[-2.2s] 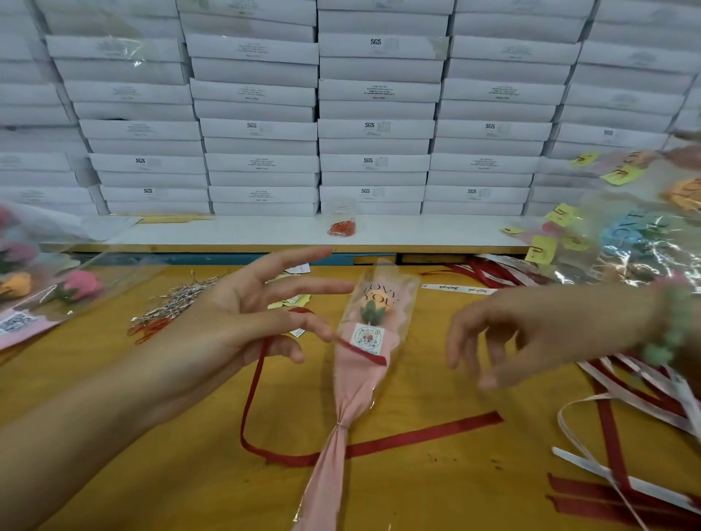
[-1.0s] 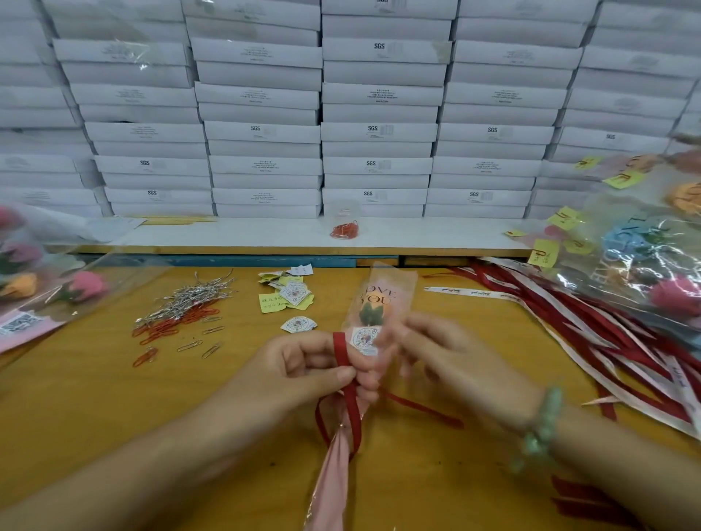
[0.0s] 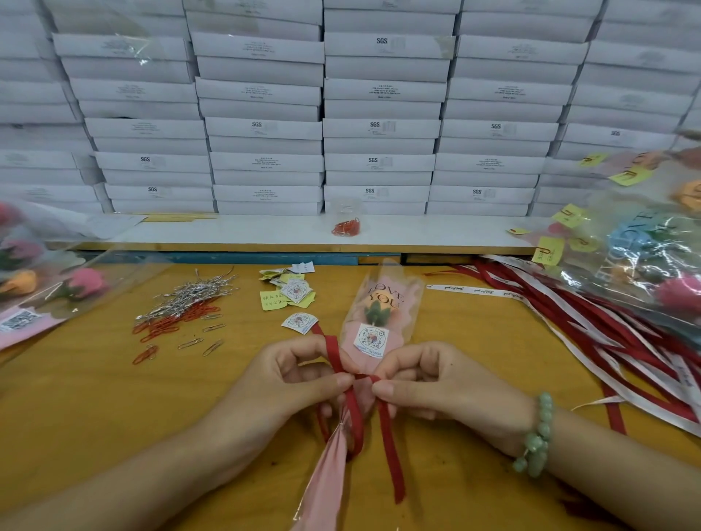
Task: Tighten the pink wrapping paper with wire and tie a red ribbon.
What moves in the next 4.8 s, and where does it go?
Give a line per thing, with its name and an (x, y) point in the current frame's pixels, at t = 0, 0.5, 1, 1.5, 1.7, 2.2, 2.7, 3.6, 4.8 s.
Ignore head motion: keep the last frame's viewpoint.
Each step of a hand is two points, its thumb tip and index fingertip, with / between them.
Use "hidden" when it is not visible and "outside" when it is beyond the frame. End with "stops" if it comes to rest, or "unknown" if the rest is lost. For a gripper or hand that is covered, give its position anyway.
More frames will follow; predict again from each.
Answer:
orange rose in pink wrapping paper: (357, 385) (352, 384) (356, 383) (354, 374) (361, 379) (377, 376) (377, 376) (364, 375) (349, 379)
red ribbon: (356, 405) (364, 397) (366, 405) (368, 390) (370, 378) (377, 394) (374, 397) (365, 394) (352, 381)
left hand: (355, 387)/(361, 369) (362, 403)/(352, 384) (375, 415)/(365, 394) (363, 406)/(360, 391) (350, 394)/(350, 378) (328, 350)/(326, 370) (362, 425)/(347, 402) (351, 386)/(378, 381) (354, 386)/(371, 387)
right hand: (371, 393)/(371, 396) (355, 419)/(375, 405) (362, 401)/(367, 375) (376, 388)/(376, 359) (397, 347)/(392, 344) (411, 373)/(410, 362) (394, 374)/(399, 381) (381, 407)/(384, 396) (367, 395)/(373, 384)

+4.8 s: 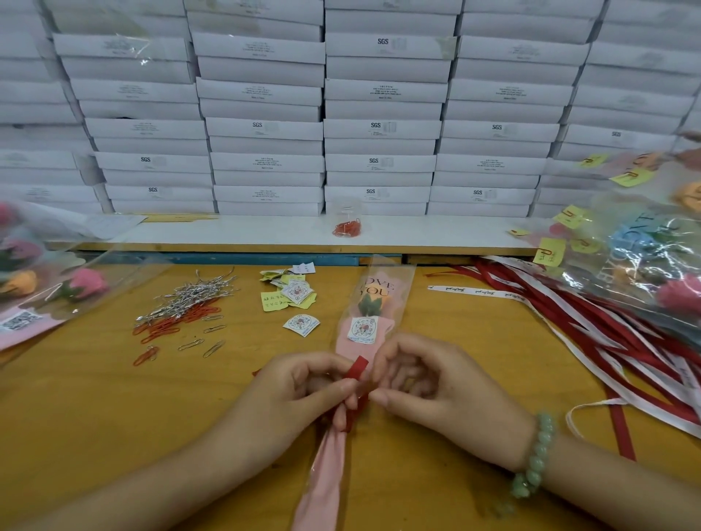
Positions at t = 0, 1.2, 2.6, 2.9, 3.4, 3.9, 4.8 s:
orange rose in pink wrapping paper: (350, 381) (347, 380) (363, 385) (364, 385) (372, 385) (370, 382) (384, 384)
red ribbon: (354, 383) (366, 392) (370, 404) (377, 400) (379, 402) (372, 396) (387, 406)
left hand: (356, 387)/(373, 389) (361, 384)/(366, 411) (368, 407)/(366, 393) (374, 411)/(373, 405) (373, 412)/(372, 417) (357, 407)/(362, 412) (360, 432)/(352, 425)
right hand: (369, 397)/(375, 386) (373, 373)/(364, 368) (370, 402)/(369, 377) (374, 397)/(363, 379) (371, 404)/(363, 403) (369, 382)/(369, 388) (412, 396)/(419, 401)

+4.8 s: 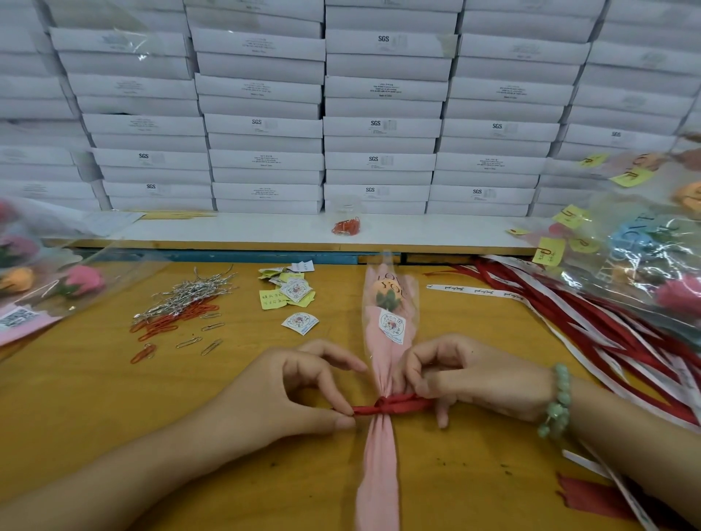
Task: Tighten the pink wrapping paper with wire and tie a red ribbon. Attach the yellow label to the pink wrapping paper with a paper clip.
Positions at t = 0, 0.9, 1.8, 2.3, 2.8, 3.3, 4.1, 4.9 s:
orange rose in pink wrapping paper: (383, 383) (393, 418) (409, 452) (408, 454) (407, 452) (383, 480) (375, 478) (375, 478)
red ribbon: (386, 405) (395, 466) hidden hidden hidden hidden hidden hidden
yellow label with white back: (300, 323) (300, 323) (300, 323) (296, 346) (295, 352) (289, 355) (318, 352) (375, 294)
left hand: (358, 431)/(351, 424) (376, 429)/(395, 432) (285, 342)/(313, 312) (295, 345)/(303, 337) (306, 353)/(315, 335) (300, 350)/(313, 335) (311, 351)/(311, 333) (231, 292)/(251, 273)
right hand: (411, 395)/(418, 400) (418, 317)/(406, 323) (416, 335)/(397, 323) (422, 334)/(403, 313) (420, 335)/(411, 296) (380, 332)/(385, 322) (333, 322)/(326, 308) (376, 296)/(373, 298)

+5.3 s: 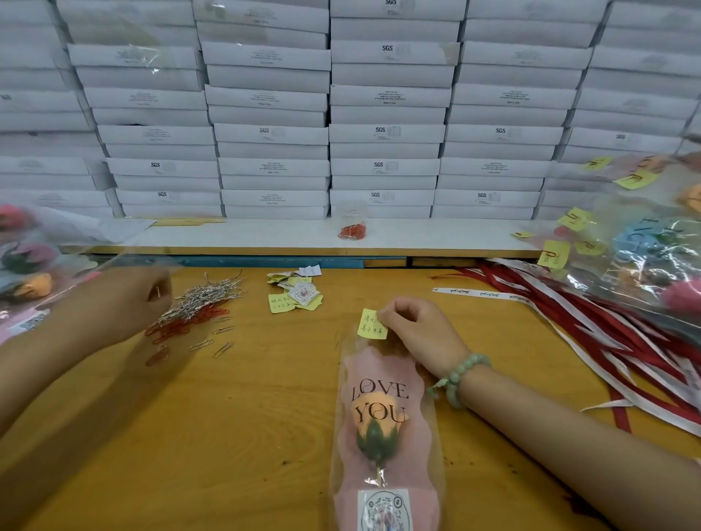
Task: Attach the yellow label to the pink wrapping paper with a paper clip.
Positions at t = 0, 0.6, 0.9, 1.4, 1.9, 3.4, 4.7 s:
orange rose in pink wrapping paper: (383, 476) (383, 476) (383, 476) (367, 490) (356, 490) (331, 488) (325, 489)
yellow label with white back: (372, 324) (370, 329) (369, 330) (356, 338) (348, 348) (326, 343) (312, 352)
red paper clip: (158, 356) (157, 355) (159, 354) (301, 326) (339, 337) (345, 321) (334, 327)
left hand: (164, 298)/(163, 307) (155, 352)/(155, 344) (153, 348)/(160, 342) (299, 325)/(296, 320) (328, 354)/(338, 332) (315, 330)/(323, 325) (314, 331)/(323, 325)
right hand: (377, 310)/(377, 330) (369, 314)/(374, 321) (367, 315)/(372, 322) (350, 326)/(357, 323) (342, 324)/(342, 337) (348, 319)/(331, 308) (334, 320)/(332, 325)

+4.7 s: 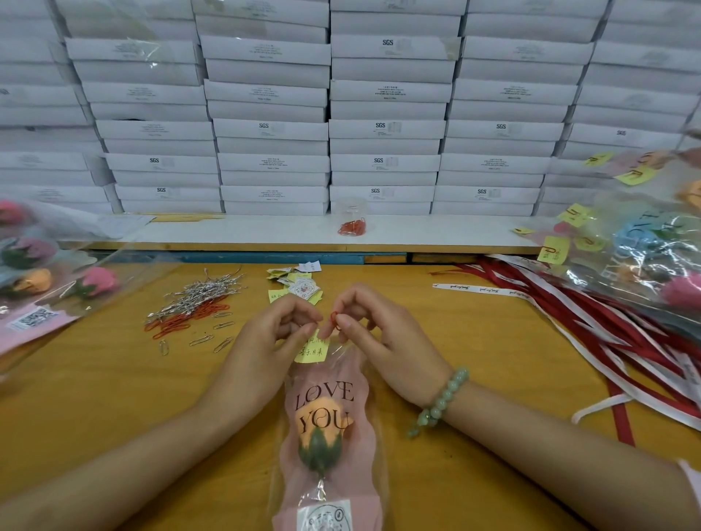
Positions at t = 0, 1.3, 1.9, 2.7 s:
yellow label with white back: (312, 347) (326, 357) (326, 354) (322, 352)
red paper clip: (335, 321) (358, 312) (339, 326) (330, 335)
left hand: (314, 326)/(323, 320) (329, 342)/(332, 334) (332, 339)/(330, 329) (323, 334)/(322, 332)
right hand: (334, 315)/(332, 319) (357, 307)/(346, 300) (340, 317)/(337, 312) (332, 327)/(328, 325)

